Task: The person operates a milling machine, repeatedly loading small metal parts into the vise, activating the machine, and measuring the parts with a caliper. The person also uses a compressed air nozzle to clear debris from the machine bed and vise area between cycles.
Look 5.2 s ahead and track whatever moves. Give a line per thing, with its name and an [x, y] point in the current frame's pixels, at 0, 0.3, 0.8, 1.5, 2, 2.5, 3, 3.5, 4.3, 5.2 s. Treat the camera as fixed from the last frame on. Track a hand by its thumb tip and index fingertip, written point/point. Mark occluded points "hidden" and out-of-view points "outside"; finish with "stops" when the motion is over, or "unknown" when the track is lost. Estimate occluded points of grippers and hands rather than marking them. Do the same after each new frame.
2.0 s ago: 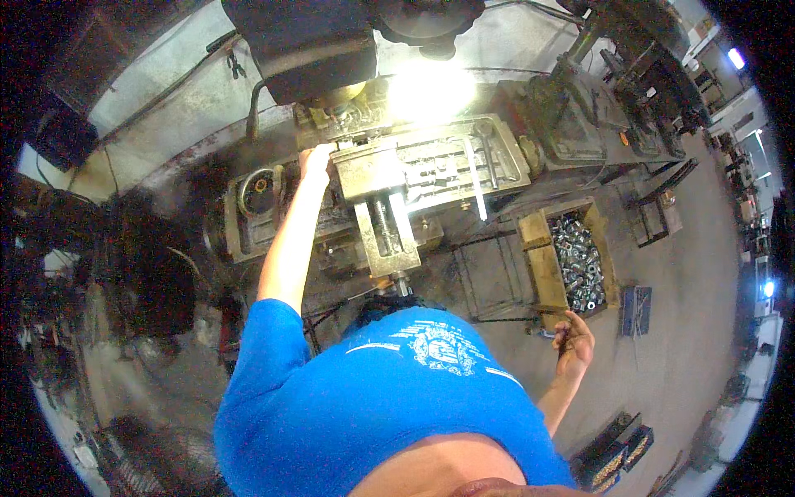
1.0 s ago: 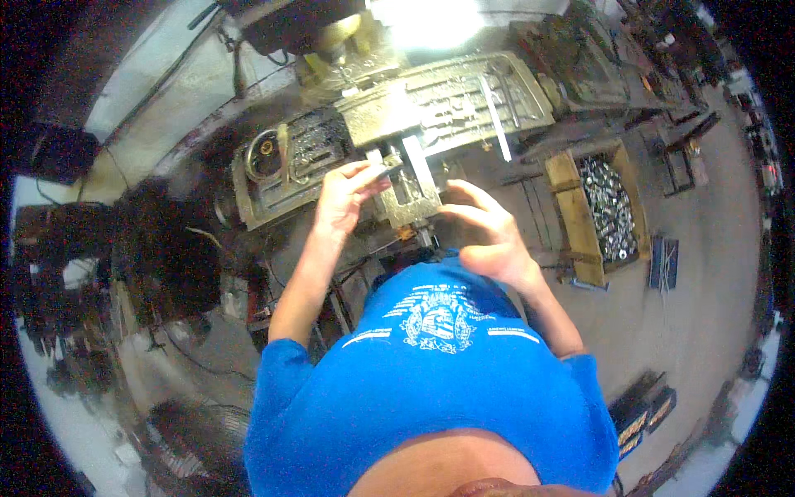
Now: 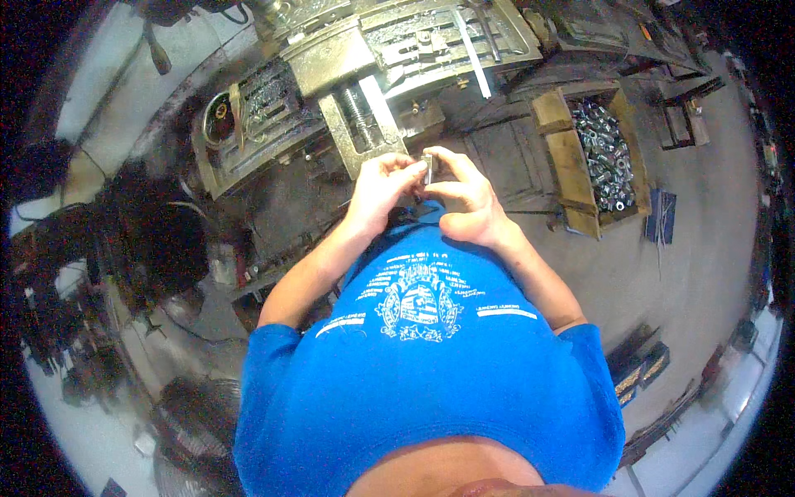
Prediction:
small drilled metal fitting: [429, 169] [430, 173] [435, 172] [399, 159] [389, 166] [403, 134] [421, 131] [433, 124] [440, 115] [440, 118]
steel vernier caliper: [470, 50] [470, 50] [470, 50] [468, 47] [474, 33] [527, 87] [513, 88] [471, 79] stops
left hand: [422, 167]/[421, 168] [402, 160]/[400, 152] [425, 177]/[430, 152] [394, 167]/[389, 145] [388, 177]/[382, 156] [397, 142]/[398, 123] [413, 140]/[418, 119] [426, 130]/[427, 110] [433, 120]/[431, 105] [433, 121]/[430, 110]
right hand: [445, 216]/[427, 188] [456, 220]/[431, 195] [468, 209]/[440, 190] [494, 84]/[478, 81] [483, 54]/[474, 55] [540, 130]/[532, 112] [542, 151]/[514, 111] [514, 129]/[478, 97] [519, 116]/[474, 84] [513, 104]/[492, 87]

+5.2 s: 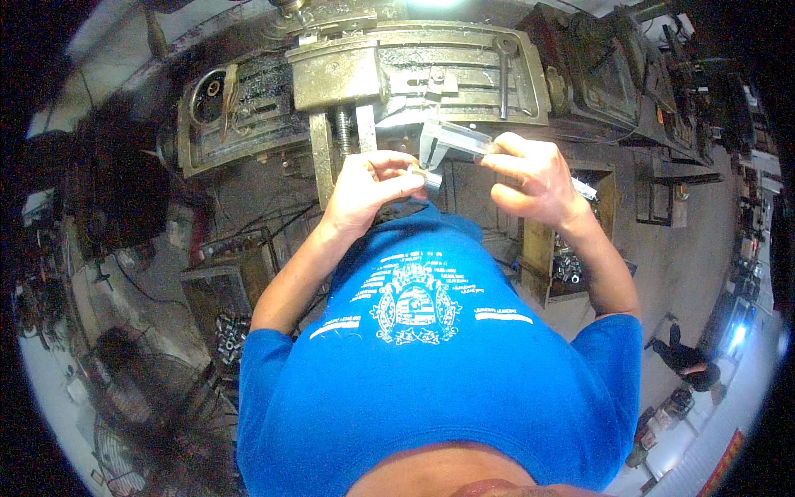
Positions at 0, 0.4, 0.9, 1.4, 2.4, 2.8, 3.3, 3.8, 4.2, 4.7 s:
steel vernier caliper: [475, 144] [473, 144] [473, 144] [471, 140] [481, 108] [480, 110] [482, 112] [484, 115] [484, 117] [500, 107]
right hand: [503, 185]/[489, 161] [501, 186]/[487, 162] [499, 184]/[487, 161] [499, 181]/[485, 155] [477, 161]/[471, 150] [478, 169]/[471, 158] [481, 174]/[473, 164] [483, 178]/[475, 168] [483, 179]/[476, 169] [498, 150]/[492, 137]

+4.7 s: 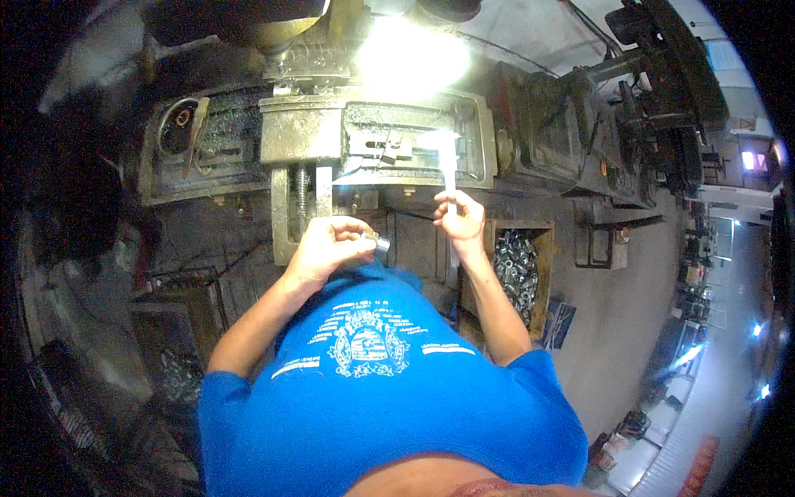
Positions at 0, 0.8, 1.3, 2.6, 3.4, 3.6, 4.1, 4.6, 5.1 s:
small drilled metal fitting: [378, 241] [358, 228] [375, 240] hidden hidden hidden hidden hidden hidden
steel vernier caliper: [448, 170] [429, 143] [427, 151] stops
small drilled metal fitting: hidden hidden hidden hidden hidden hidden hidden [233, 294] [320, 270]
left hand: [374, 244]/[374, 236] [354, 240]/[355, 216] [366, 246]/[369, 225] [198, 351]/[190, 341] [177, 353]/[175, 352] [173, 352]/[173, 351] [175, 350]/[167, 347] [234, 292]/[237, 277] [322, 267]/[327, 233]
right hand: [443, 213]/[438, 200] [423, 176]/[419, 157] [387, 302]/[378, 262] [408, 262]/[394, 244] [373, 308]/[367, 285] [379, 306]/[372, 283] [389, 301]/[384, 276] [295, 320]/[262, 300] [362, 286]/[338, 280]

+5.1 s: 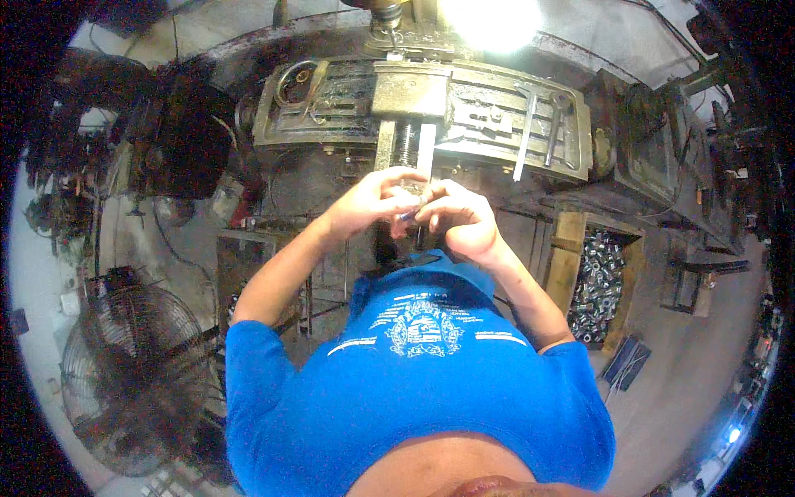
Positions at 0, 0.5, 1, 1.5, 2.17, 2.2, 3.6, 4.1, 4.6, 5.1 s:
small drilled metal fitting: [411, 209] [418, 175] [402, 146] [388, 58] [395, 63] [396, 63] [404, 61] stops
small wooden-handled brush: [316, 84] [316, 84] [316, 84] [316, 84] [316, 84] [316, 84] hidden [319, 85] [352, 58] [381, 70]
left hand: [413, 204]/[424, 180] [407, 183]/[415, 170] [390, 146]/[398, 142] [379, 58]/[384, 56] [391, 61]/[394, 58] [392, 61]/[395, 58] [393, 60]/[394, 61] [318, 119]/[309, 95] [330, 75]/[336, 70] [355, 83]/[360, 76]
right hand: [449, 234]/[426, 219] [452, 215]/[426, 186] [435, 181]/[430, 131] [504, 252]/[510, 228] [501, 262]/[501, 233] [500, 261]/[500, 233] [499, 273]/[498, 249] [501, 261]/[499, 239] stops

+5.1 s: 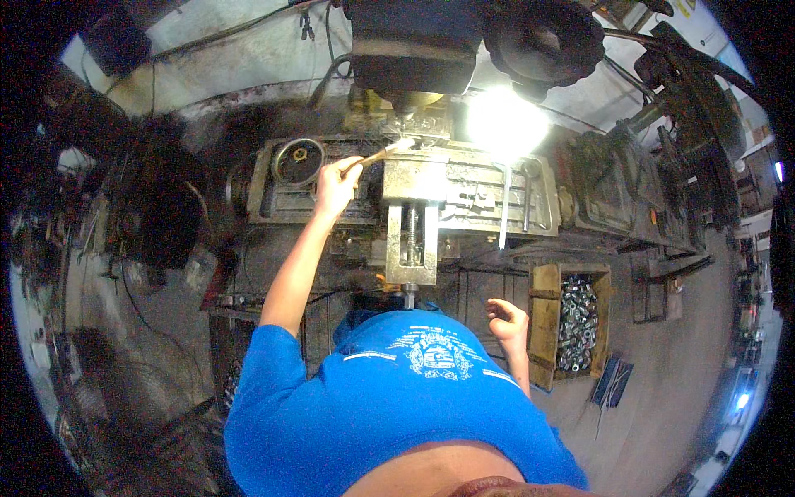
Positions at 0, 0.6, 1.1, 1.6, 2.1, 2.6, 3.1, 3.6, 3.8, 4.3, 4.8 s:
small wooden-handled brush: [381, 154] [314, 158] stops
long black feed lever: [701, 58] [701, 58] [701, 58] [701, 58] [735, 172] [627, 197] [636, 213] [646, 226] [614, 219] [594, 223] [580, 205]
left hand: [360, 167]/[363, 159] [305, 177]/[301, 166] [359, 171]/[365, 146] [380, 165]/[389, 142] [377, 169]/[387, 147] [382, 163]/[390, 143] [379, 164]/[388, 142] [379, 163]/[389, 142] [378, 164]/[388, 143] [374, 165]/[385, 141] [327, 198]/[332, 183]
right hand: [494, 320]/[491, 302] [497, 315]/[493, 296] [593, 271]/[594, 238] unknown

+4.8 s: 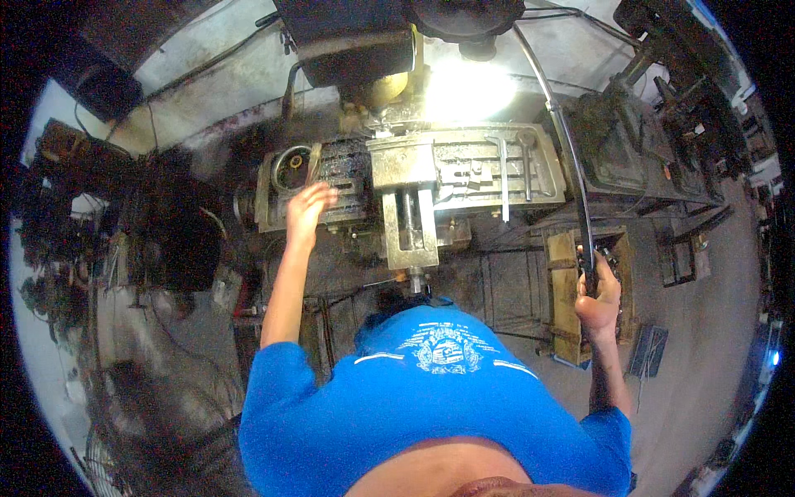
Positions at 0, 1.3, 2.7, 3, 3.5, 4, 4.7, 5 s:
small drilled metal fitting: [383, 134] [383, 134] [383, 134] [387, 134] [383, 134] [368, 182] [464, 246] [494, 256]
long black feed lever: [570, 159] [554, 146] hidden [704, 59] [704, 59] hidden hidden hidden
left hand: [323, 198]/[327, 183] [347, 340]/[347, 331] [347, 146]/[351, 148] [379, 130]/[380, 136] [372, 135]/[370, 137] [356, 183]/[359, 183] [455, 255]/[457, 254] [455, 260]/[458, 261]
right hand: [580, 291]/[582, 250] [557, 277]/[563, 236] [680, 337]/[667, 295] [636, 346]/[628, 308] [605, 329]/[593, 294] [535, 302]/[532, 273] [461, 300]/[459, 262] [491, 297]/[485, 265]

